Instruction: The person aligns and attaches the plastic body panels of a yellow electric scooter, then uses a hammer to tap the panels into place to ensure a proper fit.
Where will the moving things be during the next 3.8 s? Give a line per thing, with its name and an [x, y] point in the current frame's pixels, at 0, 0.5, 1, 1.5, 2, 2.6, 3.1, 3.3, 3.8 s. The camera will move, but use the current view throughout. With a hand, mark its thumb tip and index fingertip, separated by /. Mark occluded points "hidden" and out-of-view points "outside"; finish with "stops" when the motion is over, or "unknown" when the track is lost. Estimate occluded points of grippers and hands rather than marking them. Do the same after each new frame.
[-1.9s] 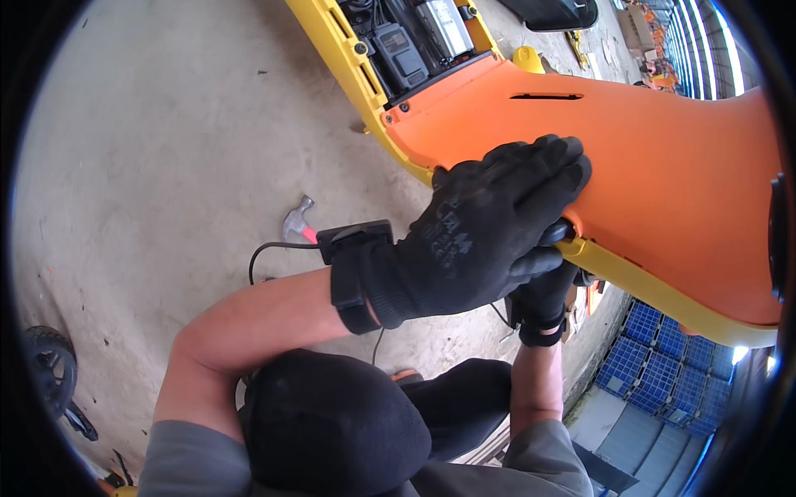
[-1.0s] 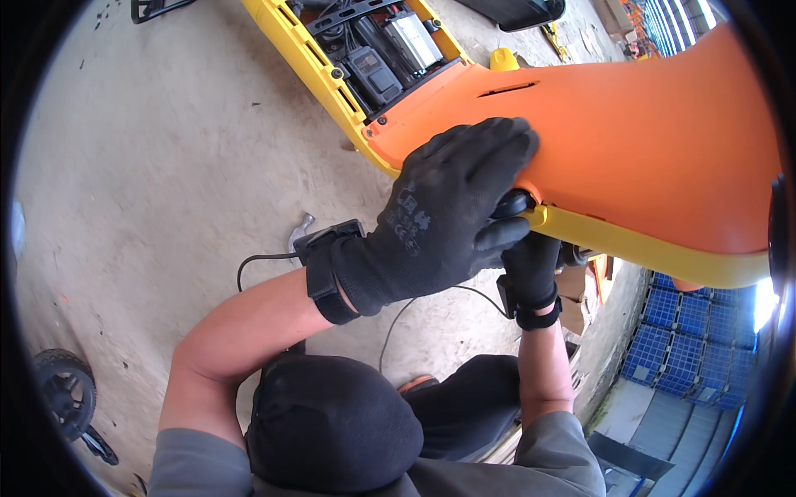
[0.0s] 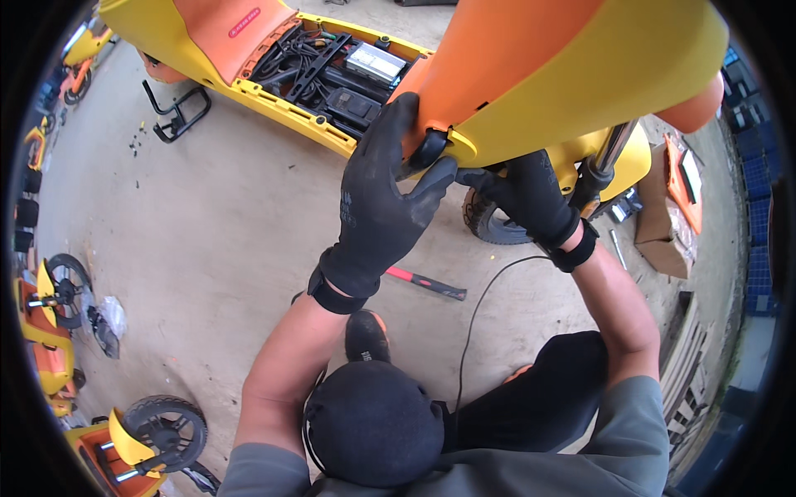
left hand: [443, 162]/[418, 95] [442, 166]/[413, 97] [444, 169]/[412, 92] [457, 157]/[429, 80] [428, 179]/[397, 135] [413, 174]/[398, 140] [416, 176]/[399, 143] [422, 184]/[397, 135] [453, 188]/[419, 105]
right hand: [462, 179]/[471, 141] [471, 177]/[477, 158] [488, 177]/[488, 151] [506, 174]/[513, 143] [513, 171]/[523, 144] [548, 196]/[562, 170] [537, 191]/[545, 165] [531, 192]/[537, 164] [511, 186]/[520, 154]

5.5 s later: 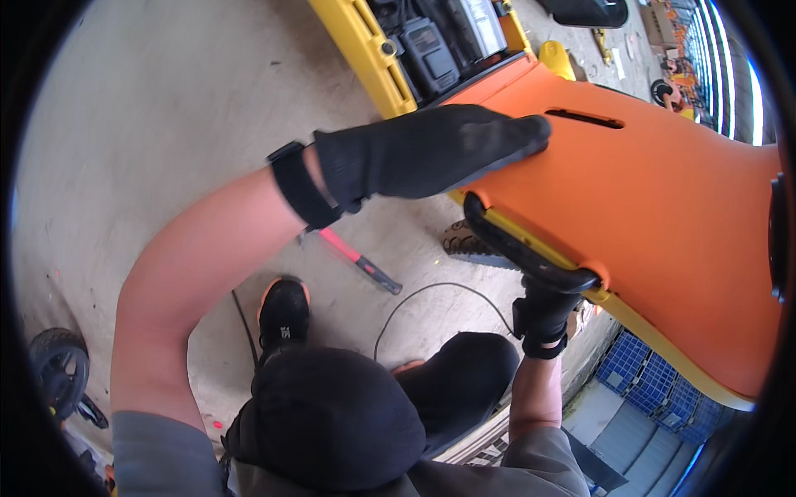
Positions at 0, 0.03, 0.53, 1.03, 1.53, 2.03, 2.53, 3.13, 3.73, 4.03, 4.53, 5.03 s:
claw hammer with red and black handle: [346, 250] [346, 250] [346, 250] [346, 250] [346, 250] [348, 250] [356, 250] [378, 256] [382, 261] [378, 284] [399, 295] [408, 301]
left hand: [525, 147]/[545, 142] [493, 162]/[522, 146] [435, 198]/[480, 156] [446, 183]/[460, 145] [329, 100]/[323, 78] [279, 70]/[282, 60] [267, 72]/[261, 72] [349, 141]/[364, 133] [437, 181]/[448, 129] [421, 164]/[443, 116] [421, 163]/[433, 114] [429, 173]/[433, 113]
right hand: [534, 275]/[550, 266] [532, 274]/[548, 266] [539, 252]/[560, 237] [536, 252]/[558, 239] [511, 252]/[513, 241] [359, 261]/[365, 239] [342, 248]/[346, 235] [386, 226]/[370, 223] [445, 264]/[438, 257] [443, 280]/[435, 280] [485, 287]/[462, 273] [484, 284]/[462, 268]

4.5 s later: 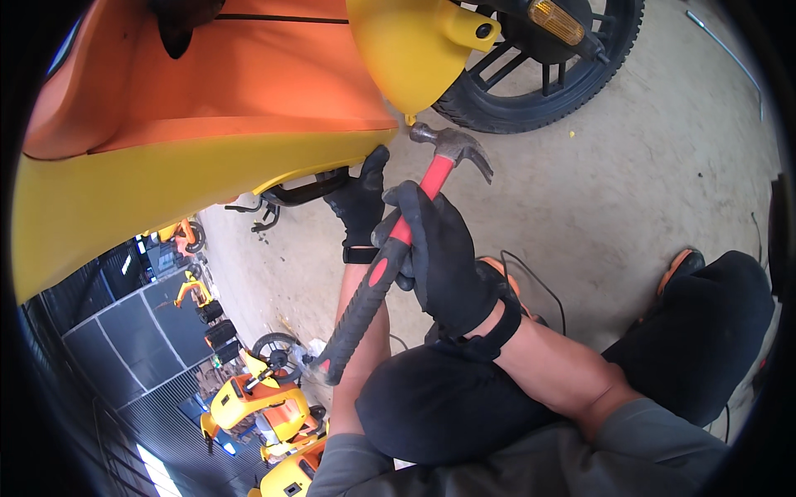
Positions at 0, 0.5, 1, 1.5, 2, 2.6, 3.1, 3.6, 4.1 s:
claw hammer with red and black handle: [398, 244] [398, 245] [405, 247] [390, 256] [383, 274] [397, 268] [410, 244] [478, 206] [465, 232]
left hand: [376, 152]/[340, 141] [376, 154]/[338, 142] [379, 153]/[342, 141] [386, 155]/[341, 141] [386, 152]/[340, 136] [350, 159]/[330, 150] [398, 142]/[327, 134] [405, 133]/[343, 129] [353, 189]/[344, 172]
right hand: [410, 186]/[386, 201] [413, 183]/[393, 193] [388, 194]/[373, 209] [393, 202]/[371, 213] [372, 213]/[352, 222] [412, 195]/[383, 203] [484, 145]/[464, 137] [480, 174]/[480, 169] [469, 156]/[483, 156]

